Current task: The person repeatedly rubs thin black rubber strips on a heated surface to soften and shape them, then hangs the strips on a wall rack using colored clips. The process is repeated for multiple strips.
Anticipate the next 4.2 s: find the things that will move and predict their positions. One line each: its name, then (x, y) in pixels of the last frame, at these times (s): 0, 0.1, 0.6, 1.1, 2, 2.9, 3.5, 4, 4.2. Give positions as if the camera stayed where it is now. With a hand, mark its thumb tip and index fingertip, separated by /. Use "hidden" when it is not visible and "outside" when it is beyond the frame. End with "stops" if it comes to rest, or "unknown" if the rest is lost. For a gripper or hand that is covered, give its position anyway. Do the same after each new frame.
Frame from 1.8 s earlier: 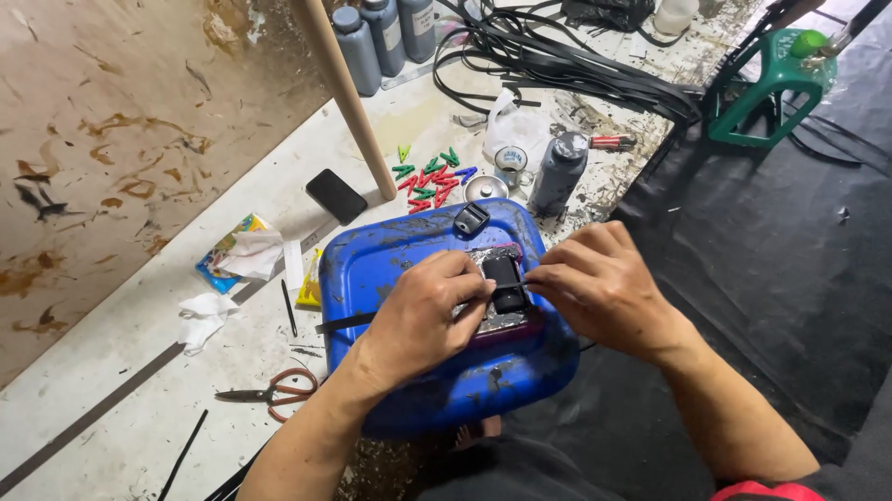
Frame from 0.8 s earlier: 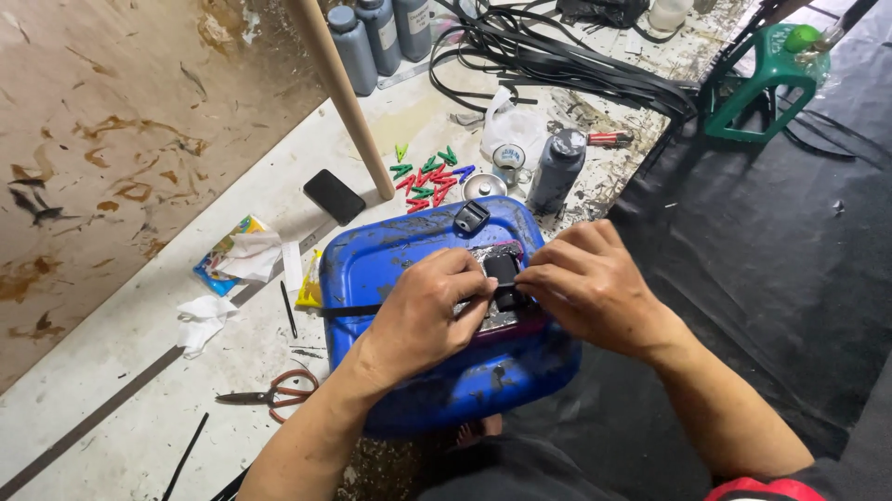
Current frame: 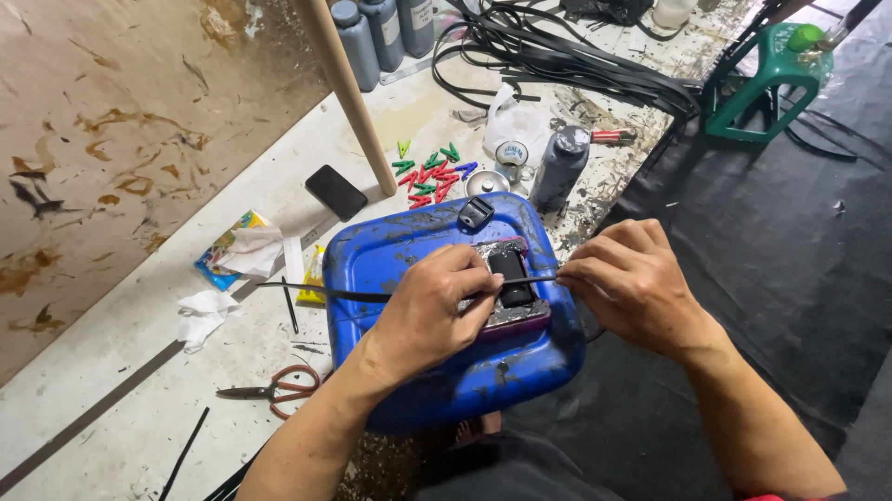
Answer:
thin black rubber strip: (527, 280) (523, 281) (523, 280) (522, 281) (516, 279) (508, 282) (513, 280) (518, 278) (509, 279)
right hand: (561, 273)/(565, 276) (552, 272)/(554, 277) (551, 272)/(554, 275) (550, 272)/(553, 276) (539, 265)/(547, 276) (518, 274)/(524, 278) (534, 274)/(538, 278) (541, 273)/(543, 274) (519, 273)/(524, 275)

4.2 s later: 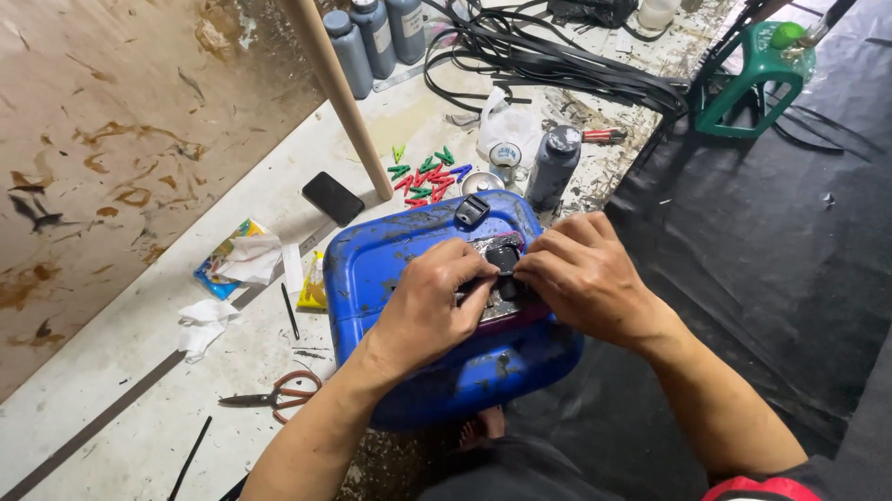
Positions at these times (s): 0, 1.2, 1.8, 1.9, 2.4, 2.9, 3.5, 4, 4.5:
thin black rubber strip: (506, 273) (509, 272) (537, 262) (540, 262) (566, 274) (534, 397) outside outside outside
left hand: (490, 279)/(494, 277) (479, 280)/(487, 281) (507, 267)/(507, 277) (511, 265)/(510, 272) (534, 274)/(542, 250) (511, 394)/(496, 411) outside outside outside
right hand: (515, 266)/(521, 268) (529, 257)/(541, 268) (557, 253)/(567, 262) (563, 252)/(569, 258) (591, 270)/(599, 275) (550, 396)/(571, 398) outside outside outside

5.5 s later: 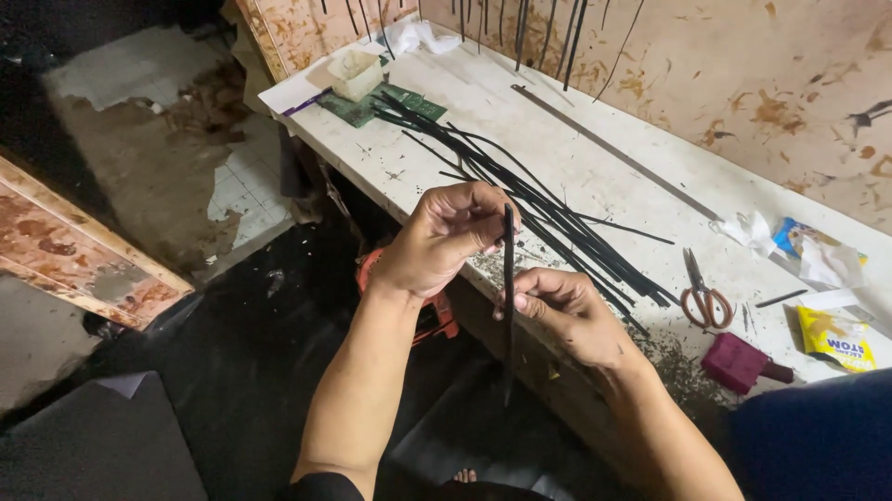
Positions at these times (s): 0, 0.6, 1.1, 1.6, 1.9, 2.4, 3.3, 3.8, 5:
thin black rubber strip: (509, 292) (521, 280) (526, 285) (578, 281) (609, 280) (589, 277) (646, 287) (706, 345) outside
left hand: (513, 224)/(516, 223) (502, 216)/(499, 219) (514, 217)/(514, 220) (602, 217)/(600, 228) (633, 239)/(631, 250) (616, 242)/(616, 254) (577, 326)/(579, 335) (650, 363)/(643, 377) outside
right hand: (508, 292)/(504, 301) (524, 304)/(525, 310) (529, 305)/(530, 309) (595, 255)/(574, 256) (632, 237)/(614, 230) (613, 243)/(615, 244) (739, 215)/(740, 192) (725, 310)/(717, 305) outside

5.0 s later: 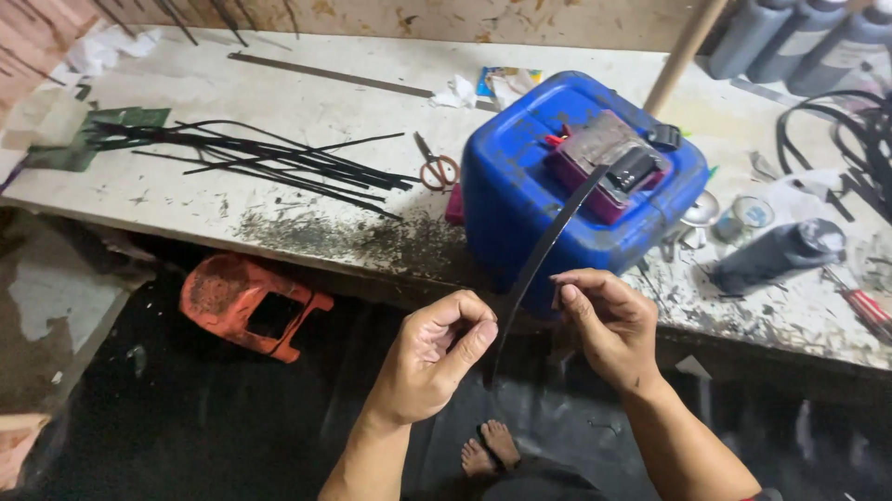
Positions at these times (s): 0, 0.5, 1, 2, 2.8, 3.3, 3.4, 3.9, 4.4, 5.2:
thin black rubber strip: (532, 267) (687, 253) (736, 239) (686, 194) (652, 188) (625, 198) (619, 200) (604, 200) stops
thin metal rod tool: hidden (671, 266) (637, 272) (672, 199) (689, 242) (669, 243) (664, 241) (649, 244) (650, 247) (650, 263)
left hand: (494, 325)/(490, 342) (655, 318)/(642, 337) (713, 298)/(716, 315) (661, 252)/(657, 272) (627, 234)/(622, 254) (606, 229)/(604, 248) (602, 230)/(600, 248) (586, 231)/(585, 248) stops
right hand: (566, 290)/(556, 282) (704, 235)/(696, 232) (647, 293)/(656, 289) (685, 212)/(682, 209) (715, 257)/(707, 254) (698, 258)/(690, 249) (693, 253)/(688, 245) (674, 256)/(680, 243) (677, 251)/(683, 246) (683, 271)/(685, 264)

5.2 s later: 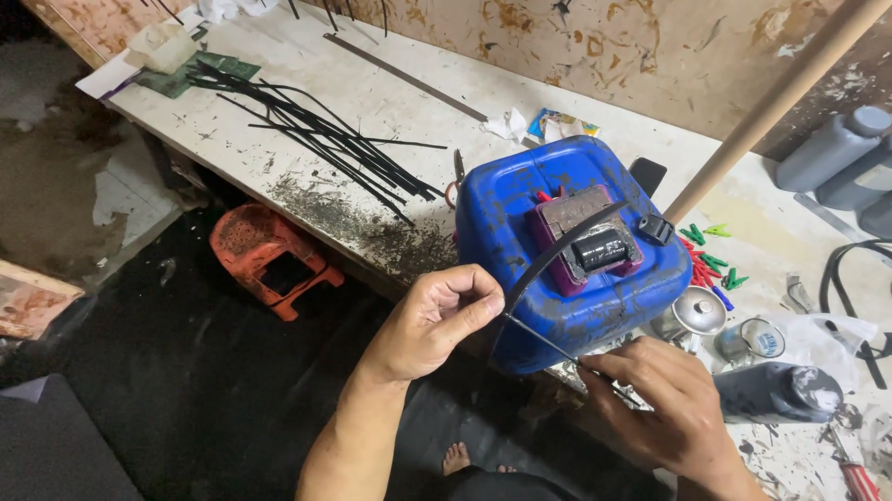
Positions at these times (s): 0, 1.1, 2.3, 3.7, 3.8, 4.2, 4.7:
thin black rubber strip: (530, 274) (533, 271) (527, 277) (522, 275) (517, 278) (509, 282) (493, 282)
thin metal rod tool: (560, 351) (610, 333) (561, 341) (555, 333) (548, 340) (536, 351) (537, 349)
left hand: (501, 301)/(495, 317) (503, 299)/(497, 316) (500, 299)/(497, 315) (493, 298)/(488, 316) (491, 298)/(488, 316) (485, 301)/(482, 318) (473, 297)/(472, 311)
right hand: (583, 370)/(586, 364) (628, 360)/(629, 351) (583, 357)/(585, 349) (577, 347)/(579, 342) (569, 357)/(573, 349) (565, 363)/(561, 356) (564, 357)/(563, 350)

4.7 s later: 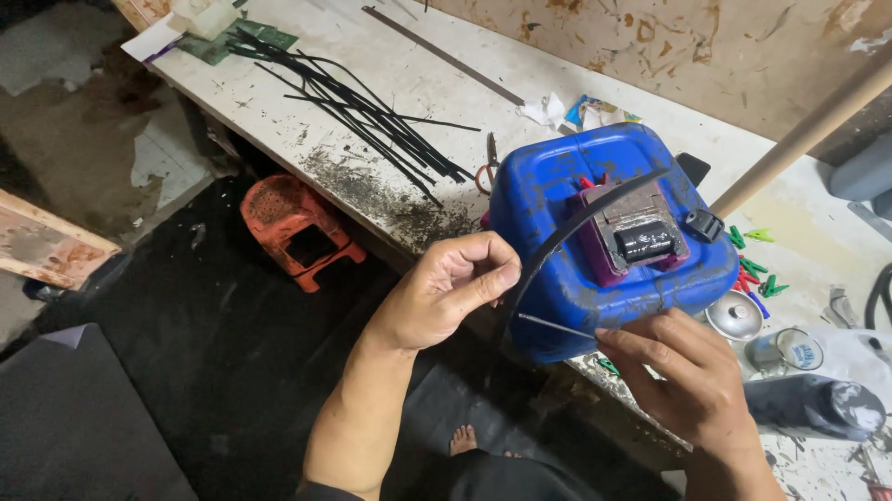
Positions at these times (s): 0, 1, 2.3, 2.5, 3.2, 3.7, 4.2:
thin black rubber strip: (538, 260) (509, 236) (535, 259) (552, 281) (514, 274) (374, 306) (232, 306)
thin metal rod tool: (577, 333) (538, 308) (742, 292) (728, 319) (676, 361) (676, 361) hidden
left hand: (516, 273)/(513, 288) (487, 255)/(484, 266) (487, 317)/(479, 333) (506, 351)/(500, 362) (499, 351)/(499, 362) (382, 349)/(390, 352) (203, 319)/(216, 332)
right hand: (602, 344)/(602, 336) (581, 303)/(567, 300) (742, 312)/(747, 314) (721, 334)/(724, 333) (623, 397)/(622, 402) (423, 370)/(445, 351) (293, 317)/(308, 322)

